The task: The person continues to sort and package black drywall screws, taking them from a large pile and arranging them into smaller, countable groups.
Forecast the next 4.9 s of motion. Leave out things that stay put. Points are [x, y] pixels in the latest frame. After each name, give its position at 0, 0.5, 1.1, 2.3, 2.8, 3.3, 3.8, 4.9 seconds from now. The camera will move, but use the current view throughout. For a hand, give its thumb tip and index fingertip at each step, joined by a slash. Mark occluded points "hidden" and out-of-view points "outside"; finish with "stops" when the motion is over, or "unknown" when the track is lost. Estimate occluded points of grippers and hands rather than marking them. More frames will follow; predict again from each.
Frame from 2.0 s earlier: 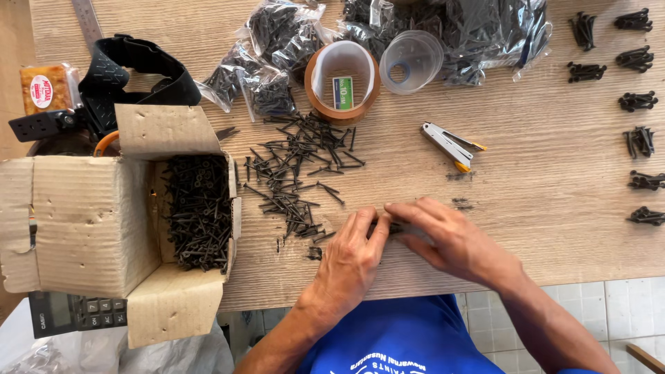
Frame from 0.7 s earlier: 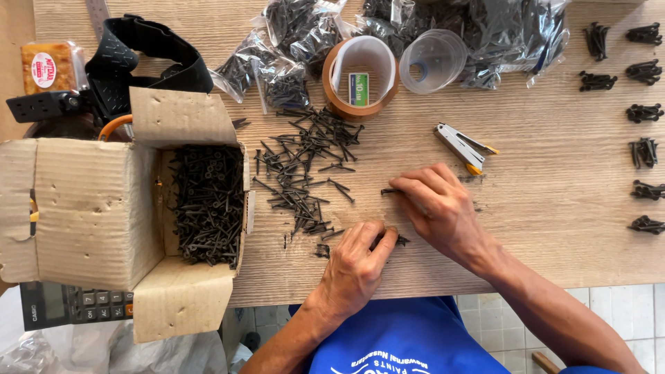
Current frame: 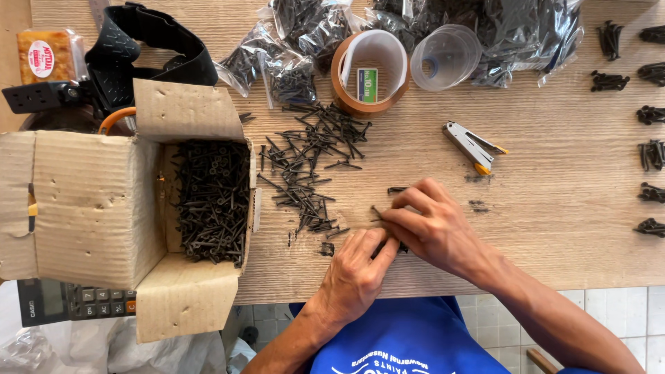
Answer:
small bunch of black screws: [396, 246] [399, 243] [402, 231] [606, 121] [608, 123] stops
pile of loose black screws: [314, 166] [314, 166] [314, 166] [314, 166] [314, 166] [314, 166] [314, 146] [317, 156]
single black screw: [378, 213] [403, 203] hidden hidden hidden hidden hidden hidden
left hand: [380, 243]/[397, 234] [384, 241]/[399, 234] [395, 236]/[398, 211] [565, 164]/[597, 110] [559, 167]/[603, 110] [550, 204]/[565, 157] [345, 192]/[338, 163] [397, 213]/[386, 167]
right hand: [382, 222]/[382, 214] [418, 201]/[404, 187] [404, 243]/[400, 215] [591, 123]/[602, 115] [586, 128]/[616, 113] [610, 140]/[622, 132] [373, 181]/[362, 159] [427, 162]/[422, 151]

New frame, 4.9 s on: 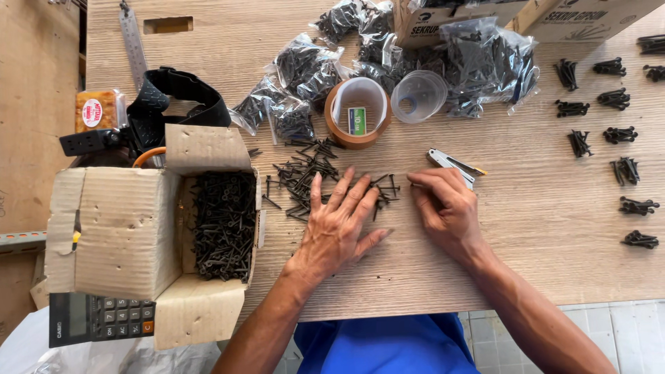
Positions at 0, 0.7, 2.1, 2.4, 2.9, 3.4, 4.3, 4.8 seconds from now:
small bunch of black screws: [418, 185] [406, 198] [428, 210] [427, 212] [434, 200] [428, 204] hidden hidden
pile of loose black screws: [317, 184] [312, 180] [308, 172] stops
left hand: [391, 232]/[378, 191] [362, 209]/[366, 205] [358, 213]/[363, 206] [358, 213]/[363, 206] [356, 214]/[361, 205] [356, 212]/[361, 205] [353, 211]/[365, 192] [349, 209]/[359, 191]
right hand: [414, 185]/[408, 175] [409, 201]/[404, 182] [432, 211]/[437, 209] [439, 215]/[435, 210] [457, 199]/[447, 191] [444, 197]/[414, 192] [370, 211]/[373, 198] [373, 205]/[377, 200]

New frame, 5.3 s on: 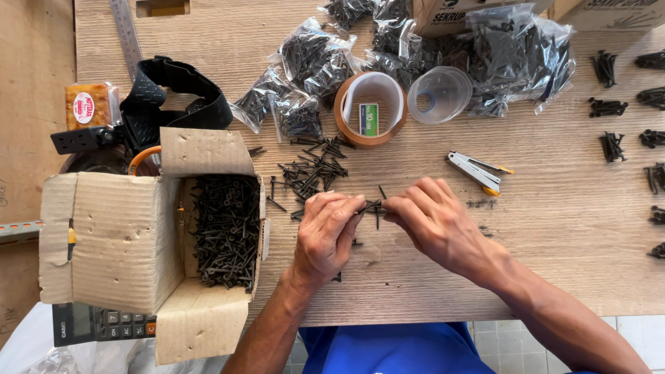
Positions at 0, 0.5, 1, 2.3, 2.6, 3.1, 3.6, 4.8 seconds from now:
left hand: [360, 213]/[365, 199] [387, 240]/[389, 205] [381, 232]/[384, 208] [368, 218]/[368, 200] [359, 212]/[358, 195] [386, 226]/[371, 200] [378, 225]/[372, 215] [382, 227]/[376, 219]
right hand: [387, 212]/[386, 206] [437, 213]/[436, 209] [445, 217]/[447, 213] [438, 221]/[432, 218] [435, 226]/[433, 214] [407, 216]/[403, 206] [409, 200]/[411, 202] [414, 243]/[422, 243]

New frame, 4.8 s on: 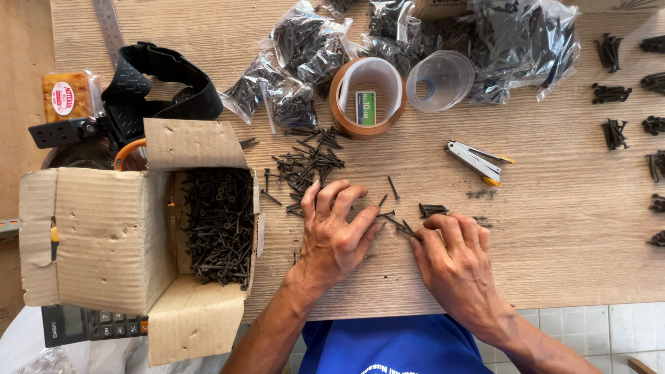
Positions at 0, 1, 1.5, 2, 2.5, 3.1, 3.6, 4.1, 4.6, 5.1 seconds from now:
small bunch of black screws: [433, 210] [433, 210] [433, 210] [434, 218] [444, 231] [506, 241] [603, 181] [607, 176] stops
left hand: [381, 220]/[374, 212] [381, 223]/[378, 216] [372, 225]/[375, 218] [418, 238]/[413, 203] [427, 225]/[431, 220] [482, 243]/[486, 234] [564, 233]/[581, 201] [582, 233]/[591, 207] [582, 229]/[594, 201] [568, 221]/[590, 193]
right hand: [413, 236]/[421, 235] [392, 237]/[395, 219] [418, 245]/[414, 240] [441, 239]/[446, 198] [443, 238]/[439, 220] [492, 249]/[490, 231] [605, 190]/[600, 172] [617, 186]/[609, 166] [596, 190]/[600, 157] [605, 187]/[610, 163]

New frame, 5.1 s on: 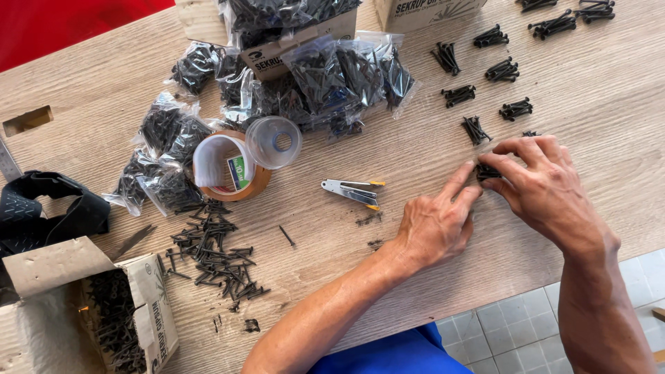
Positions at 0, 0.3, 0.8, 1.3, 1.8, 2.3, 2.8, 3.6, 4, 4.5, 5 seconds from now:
small bunch of black screws: hidden hidden hidden hidden hidden [296, 248] [299, 254] [321, 268] [318, 276] [317, 291] [319, 292]
left hand: [466, 219]/[477, 188] [464, 219]/[477, 185] [405, 261]/[410, 247] [245, 294]/[233, 281] [244, 299]/[230, 268] [264, 293]/[242, 261] [247, 296]/[238, 283] [272, 299]/[267, 298] [309, 299]/[308, 297] [315, 297]/[305, 280] [310, 299]/[305, 281]
right hand: [488, 179]/[483, 157] [488, 181]/[486, 153] [415, 239]/[407, 225] [296, 252]/[300, 238] [249, 251]/[251, 235] [299, 257]/[293, 235] [298, 257]/[303, 249] [323, 271]/[321, 263] [333, 277]/[325, 265] [335, 276]/[324, 274] [340, 285]/[327, 278]

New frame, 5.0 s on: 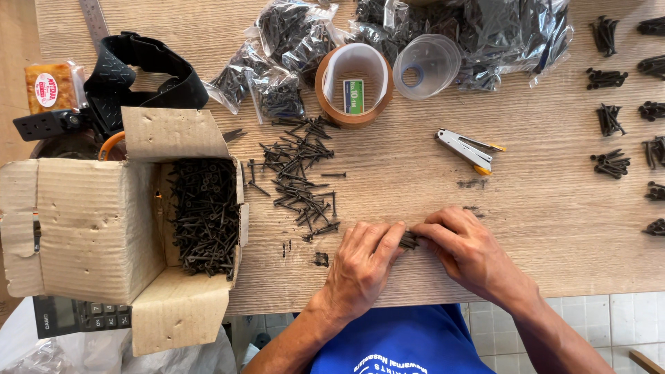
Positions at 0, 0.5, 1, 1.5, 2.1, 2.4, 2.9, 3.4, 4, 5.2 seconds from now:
small bunch of black screws: [407, 240] [401, 246] [390, 253] [392, 253] [392, 254] [392, 255] [376, 273] [371, 279] [371, 279] [389, 245]
single black screw: [334, 175] [334, 175] [337, 178] [385, 185] [391, 192] [393, 189] [398, 192] [398, 192] [398, 192] hidden
left hand: [403, 243]/[404, 224] [391, 243]/[400, 238] [383, 250]/[391, 245] [383, 250]/[391, 244] [385, 249]/[392, 244] [381, 250]/[391, 245] [369, 267]/[376, 264] [365, 274]/[370, 271] [365, 272]/[371, 271] [378, 246]/[380, 229]
right hand: [425, 239]/[413, 230] [400, 209]/[396, 200] [354, 210]/[337, 194] [397, 206]/[387, 196] [399, 195]/[390, 188] [399, 197]/[396, 188] [360, 236]/[350, 232] [339, 248]/[335, 242] [342, 256]/[327, 245] [394, 256]/[389, 231]

